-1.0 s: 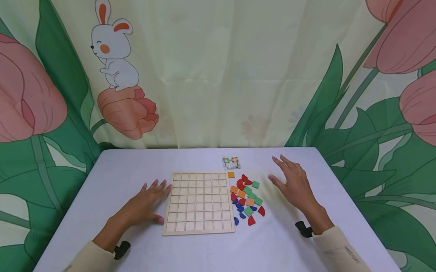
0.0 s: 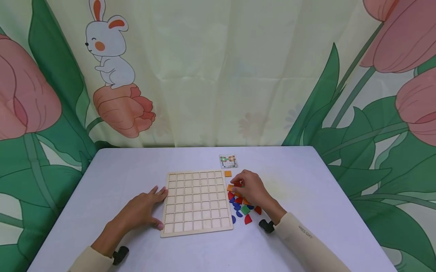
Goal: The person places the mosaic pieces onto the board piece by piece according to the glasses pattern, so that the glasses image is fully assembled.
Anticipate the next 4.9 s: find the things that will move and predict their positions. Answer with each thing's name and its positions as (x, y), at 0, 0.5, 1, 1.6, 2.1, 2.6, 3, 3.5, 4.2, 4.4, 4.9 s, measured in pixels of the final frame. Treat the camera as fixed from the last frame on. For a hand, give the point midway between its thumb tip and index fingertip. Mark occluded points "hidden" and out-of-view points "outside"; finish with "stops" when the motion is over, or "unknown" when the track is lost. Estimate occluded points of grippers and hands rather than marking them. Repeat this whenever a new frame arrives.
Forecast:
orange square tile: (231, 188) (231, 187) (231, 187) (221, 187) stops
red quarter-circle tile: (237, 182) (237, 182) (237, 182) (237, 182) (237, 182) (237, 182) (237, 182) (237, 182) (229, 178) (224, 179) (219, 180)
right hand: (233, 187) (231, 188) (231, 187) (222, 186) (221, 188) (234, 181) (241, 180) (239, 182) (231, 180) (227, 181) (221, 180)

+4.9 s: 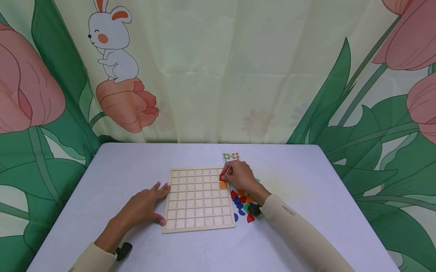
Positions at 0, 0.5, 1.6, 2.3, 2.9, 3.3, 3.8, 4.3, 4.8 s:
orange square tile: hidden hidden (231, 172) (220, 173) (214, 178) stops
right hand: (224, 177) (223, 178) (233, 171) (223, 172) (217, 177) (217, 177) (229, 172) (245, 170) (245, 174)

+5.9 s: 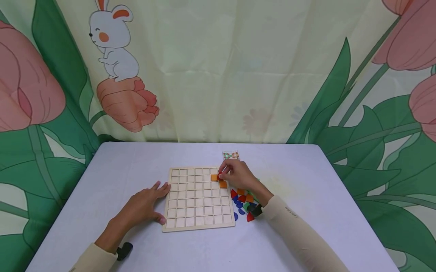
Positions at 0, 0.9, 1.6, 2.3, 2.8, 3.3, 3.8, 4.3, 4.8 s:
red quarter-circle tile: (221, 176) (207, 178) stops
orange square tile: (241, 192) (241, 192) (241, 192) (241, 192) (241, 192) (241, 190) (233, 187) (218, 185) (210, 184)
right hand: (221, 175) (209, 178) (213, 177) (236, 179) (241, 191) (242, 192) (235, 188) (222, 184) (213, 183)

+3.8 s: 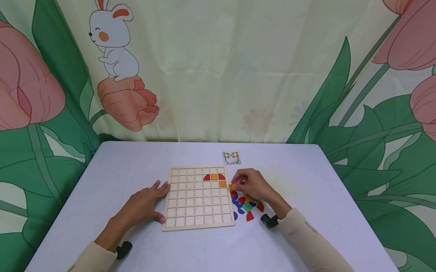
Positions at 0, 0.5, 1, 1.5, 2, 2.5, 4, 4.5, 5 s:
orange square tile: (232, 187) (218, 184) (209, 184) stops
red quarter-circle tile: (233, 193) (233, 193) (233, 193) (233, 193) (233, 193) (233, 193) (223, 188) (210, 190) (208, 191)
right hand: (235, 187) (221, 184) (212, 183) (209, 184) (216, 182) (233, 185) (223, 190) (211, 191) (208, 191)

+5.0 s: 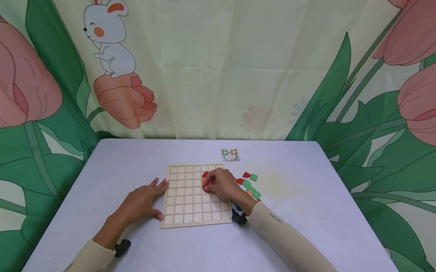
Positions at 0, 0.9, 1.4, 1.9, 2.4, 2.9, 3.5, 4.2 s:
orange square tile: (247, 195) (247, 195) (247, 195) (247, 195) (248, 194) (237, 189) (219, 189) (213, 188)
right hand: (206, 188) (216, 185) (238, 184) (248, 193) (249, 194) (240, 189) (221, 188) (216, 187)

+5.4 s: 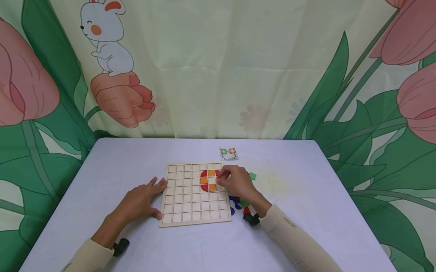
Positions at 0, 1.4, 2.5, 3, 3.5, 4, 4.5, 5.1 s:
red quarter-circle tile: hidden (242, 174) (220, 187) stops
right hand: (219, 181) (245, 174) (222, 186) (222, 186) (228, 180) (240, 178) (238, 189) (233, 191)

